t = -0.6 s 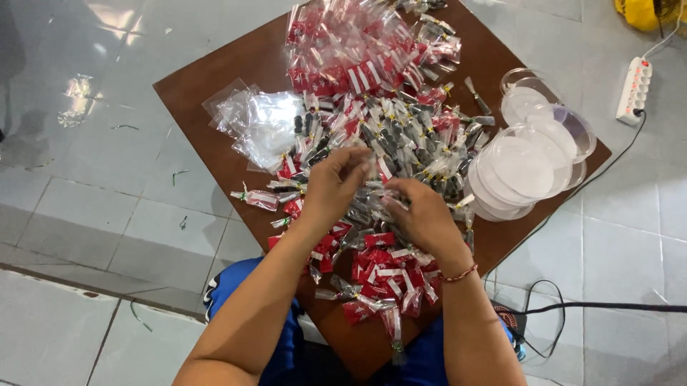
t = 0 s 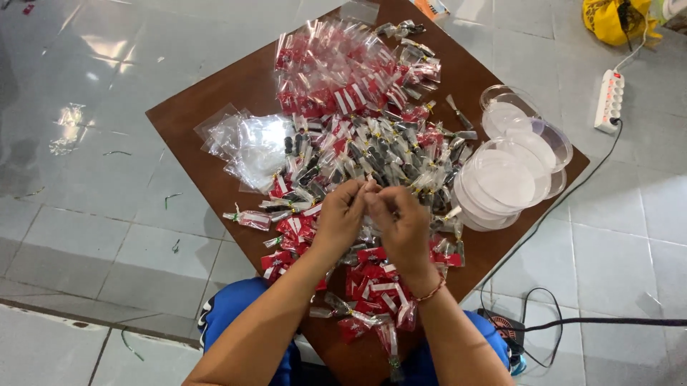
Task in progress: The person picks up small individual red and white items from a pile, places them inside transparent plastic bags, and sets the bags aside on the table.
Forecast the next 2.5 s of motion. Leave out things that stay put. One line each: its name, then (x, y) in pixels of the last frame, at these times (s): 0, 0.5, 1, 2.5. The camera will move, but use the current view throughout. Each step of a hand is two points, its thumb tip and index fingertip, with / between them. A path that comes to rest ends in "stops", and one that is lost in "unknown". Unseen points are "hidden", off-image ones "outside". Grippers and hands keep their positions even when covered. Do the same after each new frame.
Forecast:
right hand: (372, 192)/(373, 202) (384, 188)/(381, 200) (386, 186)/(387, 189) (380, 196)/(384, 196)

